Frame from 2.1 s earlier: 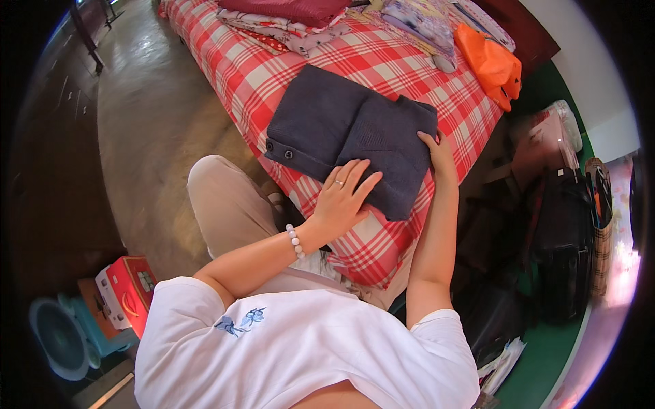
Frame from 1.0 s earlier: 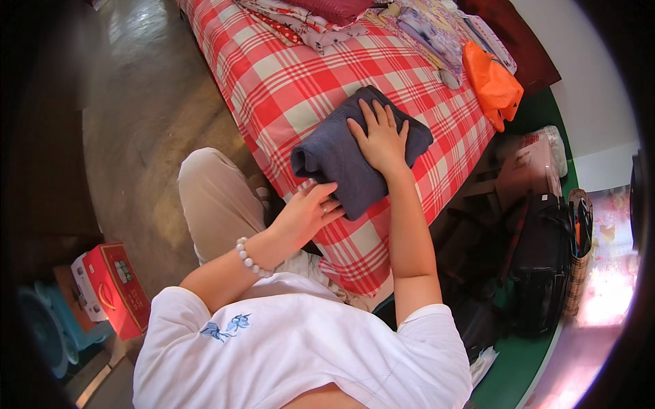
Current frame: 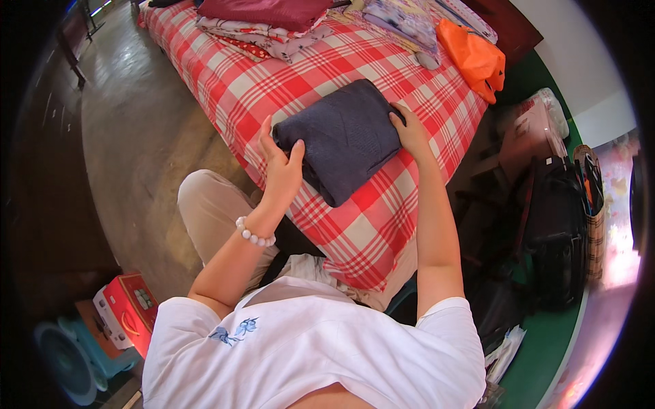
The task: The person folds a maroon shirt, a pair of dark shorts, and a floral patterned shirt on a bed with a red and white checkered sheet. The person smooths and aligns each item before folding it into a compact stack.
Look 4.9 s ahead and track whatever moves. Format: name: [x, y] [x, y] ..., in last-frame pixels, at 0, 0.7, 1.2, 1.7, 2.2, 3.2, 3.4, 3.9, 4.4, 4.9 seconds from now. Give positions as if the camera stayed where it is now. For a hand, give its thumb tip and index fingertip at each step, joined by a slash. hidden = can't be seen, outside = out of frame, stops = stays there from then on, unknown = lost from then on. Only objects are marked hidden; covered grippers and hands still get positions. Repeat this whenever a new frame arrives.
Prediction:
dark navy buttoned garment: [338, 141] [338, 140] [346, 140] outside [269, 7] [270, 1] stops
lilac floral shirt: [401, 20] [401, 20] [401, 20] [401, 20] [401, 20] [401, 20] [397, 20] [392, 64] [389, 121] [376, 119]
left hand: [299, 142]/[275, 117] [329, 183]/[296, 148] [321, 156]/[307, 152] outside outside [372, 74]/[378, 63] [368, 82]/[376, 72] [356, 63]/[347, 55] [352, 115]/[356, 92] [332, 82]/[331, 71]
right hand: [390, 112]/[394, 102] [370, 106]/[375, 84] [380, 103]/[377, 106] outside [303, 17]/[319, 11] [402, 40]/[408, 33] [412, 41]/[416, 39] [386, 116]/[387, 114] [415, 137]/[434, 134] [402, 139]/[400, 123]

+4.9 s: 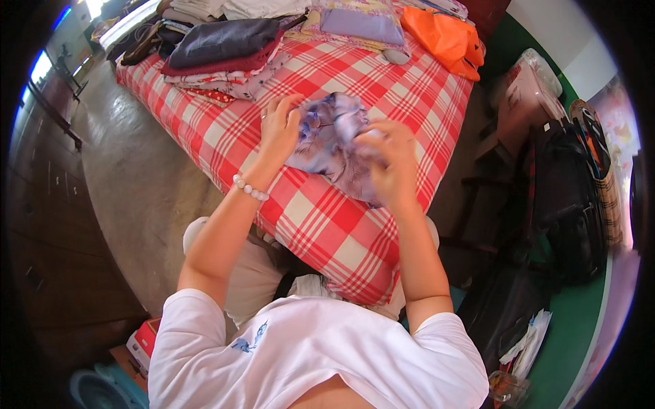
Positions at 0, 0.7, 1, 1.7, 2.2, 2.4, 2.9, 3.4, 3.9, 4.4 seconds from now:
lilac floral shirt: [336, 143] [340, 185] [338, 178] [326, 143] [331, 148] [332, 142] [313, 148] [314, 149] [328, 146] [349, 131]
left hand: [296, 110]/[294, 99] [332, 200]/[329, 192] [322, 209]/[320, 202] [261, 60]/[259, 67] [271, 155]/[260, 149] [325, 165]/[304, 141] [215, 153]/[216, 134] [242, 162]/[217, 156] [295, 199]/[300, 189] [239, 148]/[235, 131]
right hand: [372, 154]/[363, 140] [376, 256]/[364, 229] [326, 237]/[333, 204] [400, 189]/[393, 183] [378, 125]/[374, 108] [354, 140]/[357, 124] [356, 138]/[358, 122] [399, 114]/[418, 108] [346, 97]/[370, 91] [436, 74]/[451, 65]

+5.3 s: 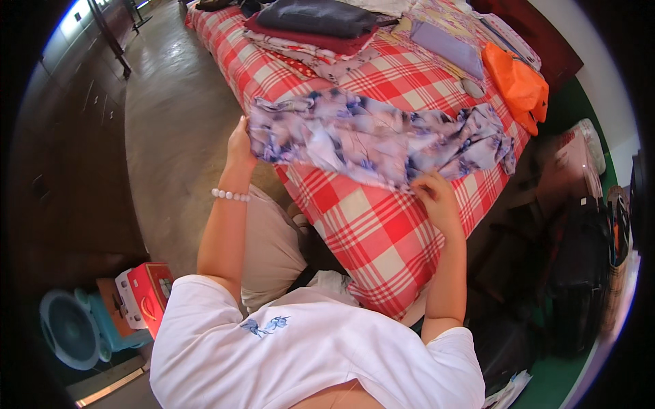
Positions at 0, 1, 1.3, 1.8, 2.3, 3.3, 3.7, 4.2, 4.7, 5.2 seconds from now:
lilac floral shirt: [374, 141] [371, 151] [375, 155] [383, 150] [393, 153] [411, 166] [406, 189] [408, 191] [407, 195] [429, 186]
left hand: [243, 114]/[260, 112] [304, 141]/[294, 115] [299, 105]/[300, 96] [352, 170]/[357, 152] [363, 206]/[376, 189] [358, 213]/[371, 207] [351, 238]/[366, 233] [362, 144]/[362, 128] [417, 134]/[414, 125] [406, 120]/[405, 117]
right hand: [412, 192]/[413, 187] [344, 210]/[356, 187] [324, 220]/[314, 205] [438, 175]/[458, 161] [482, 157]/[487, 155] [518, 210]/[517, 208] [485, 267]/[486, 260] [495, 201]/[512, 201] [486, 157]/[485, 143] [542, 134]/[542, 135]

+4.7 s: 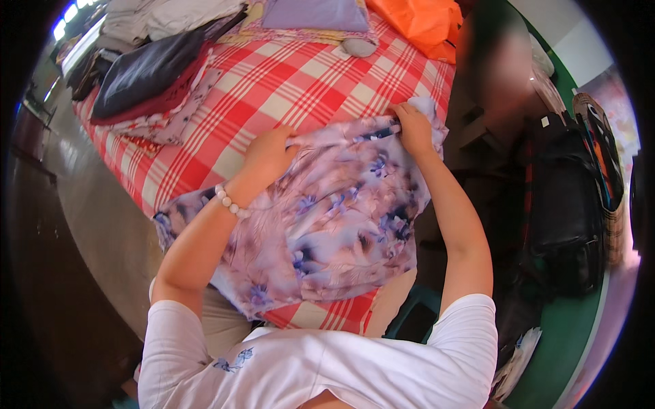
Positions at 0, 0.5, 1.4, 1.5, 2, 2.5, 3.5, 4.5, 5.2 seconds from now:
lilac floral shirt: [317, 215] [339, 194] [315, 207] [311, 205] [286, 218] [248, 220] [244, 221] [254, 205] [251, 203]
left hand: [295, 146]/[291, 135] [275, 136]/[275, 131] [267, 134]/[261, 132] [215, 171]/[209, 159] [168, 203]/[163, 194] [182, 240]/[157, 231] [212, 267]/[219, 263] [196, 236]/[192, 230] [189, 233]/[196, 236]
right hand: [403, 121]/[395, 106] [468, 64]/[468, 64] [371, 88]/[372, 74] [342, 101]/[341, 84] [270, 151]/[266, 135] [247, 205]/[225, 191] [242, 291]/[222, 286] [210, 246]/[194, 220] [220, 272]/[206, 252]

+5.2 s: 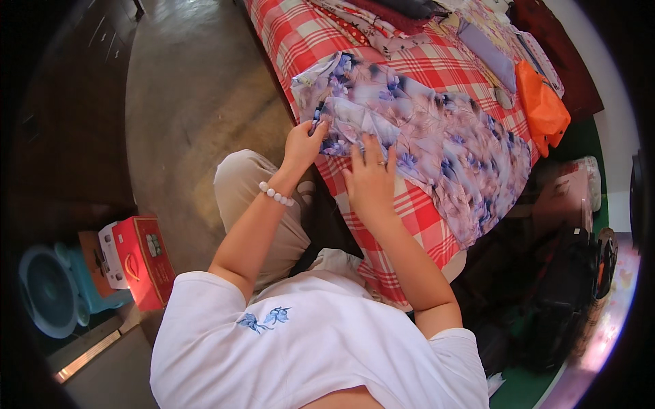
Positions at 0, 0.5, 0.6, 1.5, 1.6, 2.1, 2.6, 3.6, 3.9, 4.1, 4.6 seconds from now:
lilac floral shirt: [418, 138] [421, 141] [424, 140] [426, 144] [430, 146] [463, 164] [470, 169] [472, 169] [472, 169] [473, 172] [459, 163]
left hand: [327, 123]/[324, 131] [303, 93]/[312, 99] [303, 90]/[316, 95] [304, 36]/[307, 38] [320, 30]/[320, 31] [443, 63]/[439, 63] [465, 105]/[460, 102] [392, 168]/[391, 149] [387, 177]/[398, 168] [391, 154]/[393, 137] [391, 92]/[385, 67]
right hand: [347, 171]/[352, 146] [326, 142]/[328, 125] [325, 135]/[329, 118] [314, 130]/[319, 107] [321, 130]/[328, 105] [402, 147]/[423, 128] [428, 173]/[451, 157] [429, 188]/[434, 173] [436, 198]/[439, 184] [428, 201]/[436, 181] [408, 193]/[426, 169]

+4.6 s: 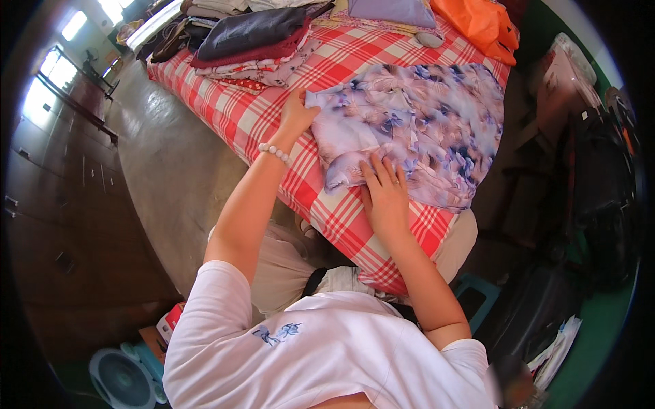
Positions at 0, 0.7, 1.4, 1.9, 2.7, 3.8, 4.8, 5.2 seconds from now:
lilac floral shirt: [409, 131] [388, 131] [382, 143] [377, 145] [384, 148] [386, 136] [386, 154] [365, 154]
left hand: [318, 107]/[303, 89] [283, 92]/[282, 91] [264, 120]/[262, 123] [250, 117]/[250, 119] [319, 90]/[311, 83] [344, 214]/[345, 203] [358, 232]/[365, 225] [309, 223]/[307, 217]
right hand: [364, 189]/[365, 159] [310, 187]/[307, 150] [280, 198]/[274, 173] [277, 210]/[265, 181] [434, 76]/[428, 63] [496, 178]/[502, 177] [507, 197]/[516, 192] [489, 179]/[505, 169]

